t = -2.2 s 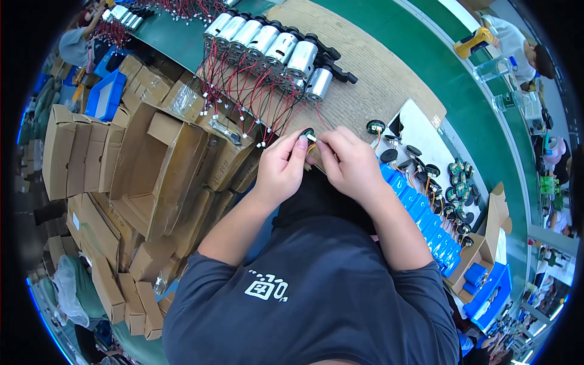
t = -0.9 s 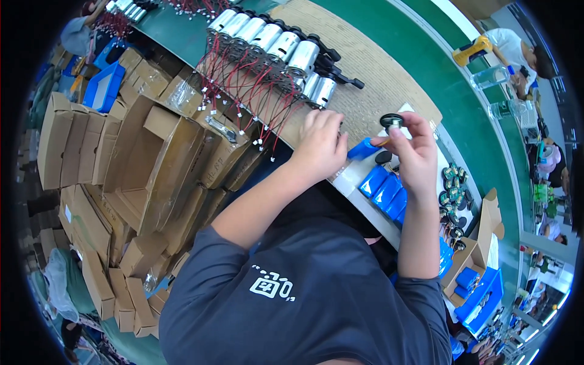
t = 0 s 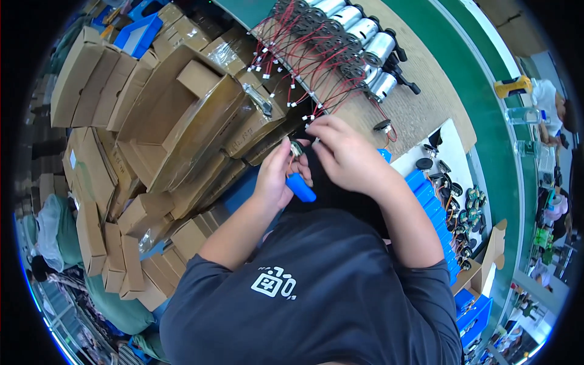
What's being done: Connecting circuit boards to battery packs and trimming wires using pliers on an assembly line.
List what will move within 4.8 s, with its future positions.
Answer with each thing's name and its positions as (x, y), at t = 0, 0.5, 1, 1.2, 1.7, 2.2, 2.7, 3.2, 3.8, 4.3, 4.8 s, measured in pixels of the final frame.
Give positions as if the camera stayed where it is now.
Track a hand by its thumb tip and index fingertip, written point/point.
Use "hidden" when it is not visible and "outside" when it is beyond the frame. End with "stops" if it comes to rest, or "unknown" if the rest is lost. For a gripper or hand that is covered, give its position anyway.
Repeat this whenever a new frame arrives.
blue battery pack with round circuit board: (300, 186) (299, 169) (325, 156) (327, 155) (325, 155) (341, 145) (336, 145) (339, 127) (327, 178) (325, 181) (328, 182)
silver motor with black arm and wires: (379, 48) (379, 48) (379, 48) (379, 48) (379, 48) (379, 48) (379, 48) (379, 48) (374, 47) (378, 68) (364, 48)
left hand: (281, 141)/(304, 141) (296, 124)/(312, 134) (322, 114)/(336, 128) (323, 115)/(336, 126) (320, 111)/(336, 125) (337, 111)/(343, 123) (334, 111)/(343, 124) (336, 115)/(341, 123) (334, 147)/(331, 144) (339, 153)/(334, 149) (342, 153)/(340, 150)
right hand: (319, 146)/(314, 135) (333, 134)/(336, 130) (340, 124)/(345, 123) (340, 127)/(344, 125) (344, 125)/(346, 119) (348, 113)/(354, 122) (345, 117)/(355, 125) (346, 118)/(355, 125) (388, 38)/(401, 33) (380, 62)/(391, 53) (394, 53)/(410, 51)

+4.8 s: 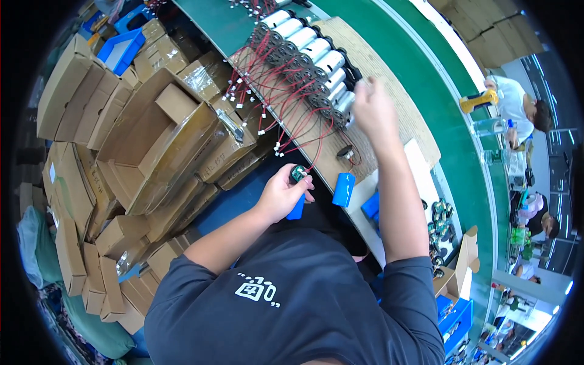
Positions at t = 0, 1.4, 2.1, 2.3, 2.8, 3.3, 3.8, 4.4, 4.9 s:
blue battery pack with round circuit board: (343, 187) (343, 187) (343, 187) (343, 187) (343, 187) (327, 188) (295, 166) stops
blue battery pack with round circuit board: (296, 206) (295, 207) (291, 203) (295, 202) (295, 176) (283, 159) stops
silver motor with black arm and wires: (329, 64) (351, 76) (343, 92) (343, 92) (343, 92) (343, 92) (343, 92) hidden hidden
left hand: (309, 177)/(307, 174) (310, 179)/(309, 177) (304, 171)/(307, 171) (307, 173)/(307, 170) (294, 183)/(278, 165) (328, 208)/(336, 187) (288, 199)/(288, 190) (301, 19)/(274, 6) (331, 19)/(309, 25)
right hand: (359, 80)/(375, 76) (350, 96)/(370, 67) (366, 128)/(371, 108) (354, 113)/(367, 93) (367, 131)/(373, 116) (361, 183)/(362, 172) (322, 208)/(316, 193) (307, 19)/(309, 28) (321, 21)/(324, 26)

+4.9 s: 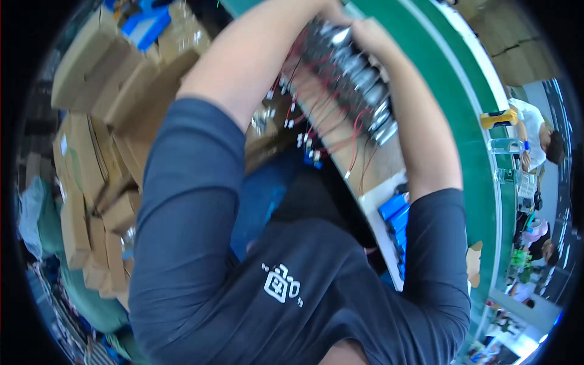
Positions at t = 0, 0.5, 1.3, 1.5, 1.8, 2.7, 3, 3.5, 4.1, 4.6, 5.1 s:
silver motor with black arm and wires: hidden hidden (340, 46) (359, 41) (434, 42) (391, 103) (374, 126) (374, 121) (377, 120) (381, 118) (388, 122)
silver motor with black arm and wires: hidden hidden (324, 30) (358, 14) (434, 14) (386, 106) (370, 131) (389, 151) (428, 162) (386, 143) (387, 144)
left hand: (361, 24)/(338, 27) (342, 17)/(321, 14) (321, 8)/(310, 3) (318, 18)/(308, 7) (315, 18)/(302, 9) (381, 135)/(382, 112) (380, 121)/(389, 90) (374, 126)/(394, 90) (408, 140)/(418, 118) (388, 123)/(398, 89) (385, 125)/(401, 86)
right hand: (349, 24)/(352, 30) (353, 23)/(359, 37) (352, 16)/(365, 30) (394, 9)/(391, 20) (439, 21)/(426, 21) (409, 110)/(414, 119) (404, 118)/(405, 124) (412, 133)/(410, 122) (437, 129)/(427, 118) (411, 125)/(411, 116) (400, 119)/(406, 124)

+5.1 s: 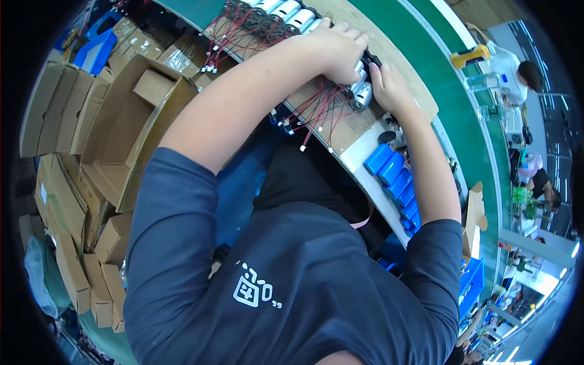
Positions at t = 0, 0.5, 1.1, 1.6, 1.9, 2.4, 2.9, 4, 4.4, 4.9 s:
blue battery pack with round circuit board: (378, 159) (378, 159) (374, 161) (338, 178) (295, 195) (309, 185) (314, 173) (327, 167) (324, 167) (343, 157)
silver motor with black arm and wires: (357, 71) (346, 61) stops
left hand: (354, 74)/(363, 32) (354, 90)/(357, 55) (308, 151)/(311, 143) (332, 155)/(337, 145) (291, 152)/(303, 157) (308, 139)/(321, 148) (316, 129)/(326, 138) (332, 127)/(342, 142) (335, 128)/(340, 142) (347, 133)/(348, 120)
right hand: (370, 67)/(377, 72) (400, 95)/(402, 91) (382, 145)/(382, 137) (344, 167)/(346, 157) (334, 119)/(334, 115) (354, 156)/(356, 152) (364, 162)/(352, 150) (351, 141)/(351, 132) (357, 140)/(358, 135) (357, 133)/(358, 136)

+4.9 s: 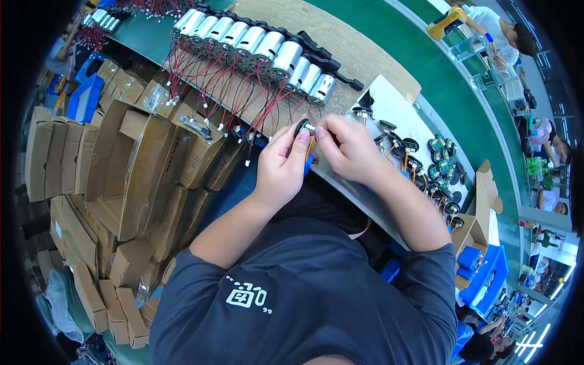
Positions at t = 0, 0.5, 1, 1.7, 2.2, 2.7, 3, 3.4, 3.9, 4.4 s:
blue battery pack with round circuit board: (308, 161) (305, 189) (317, 180) (274, 158) (274, 158) hidden hidden hidden hidden hidden
blue battery pack with round circuit board: (355, 167) (355, 167) (341, 160) (280, 204) (245, 215) (258, 200) (264, 185) (272, 146) (276, 185) (257, 167)
left hand: (306, 134)/(309, 120) (313, 167)/(310, 141) (311, 199)/(307, 173) (282, 193)/(287, 179) (248, 164)/(272, 160) (261, 157)/(276, 165) (268, 141)/(279, 152) (274, 143)/(277, 142) (281, 148)/(281, 142) (274, 162)/(263, 151)
right hand: (318, 132)/(322, 135) (341, 124)/(339, 114) (366, 119)/(362, 110) (307, 197)/(303, 191) (299, 158)/(287, 148) (284, 147)/(279, 141) (288, 144)/(288, 140) (293, 147)/(289, 140) (301, 151)/(294, 141) (380, 145)/(379, 131)

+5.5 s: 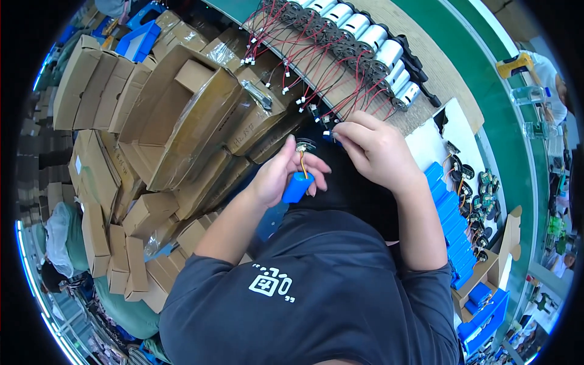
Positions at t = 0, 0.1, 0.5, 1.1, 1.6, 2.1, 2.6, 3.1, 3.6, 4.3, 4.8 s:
blue battery pack with round circuit board: (297, 185) (305, 178) (323, 156) (324, 162) (326, 160) (338, 140) (327, 165) (339, 145) hidden hidden hidden
blue battery pack with round circuit board: (432, 175) (432, 175) (432, 175) (432, 175) (432, 175) (432, 175) (432, 175) (433, 166) (305, 188) (302, 172) (322, 158)
left hand: (306, 150)/(322, 168) (318, 141)/(329, 164) (316, 116)/(326, 116) (333, 133)/(338, 127) (327, 130)/(334, 126) (339, 136)/(341, 120) (338, 169)/(334, 158) (341, 166)/(340, 155) (301, 135)/(325, 142) (303, 119)/(328, 125) (318, 103)/(343, 106)
right hand: (346, 139)/(339, 133) (342, 137)/(337, 134) (350, 129)/(342, 131) (351, 136)/(351, 129) (348, 141)/(350, 137) (349, 143)/(351, 137) (412, 172)/(418, 148) (419, 188)/(434, 157) (340, 171)/(330, 143) (351, 118)/(352, 115) (345, 122)/(344, 115)

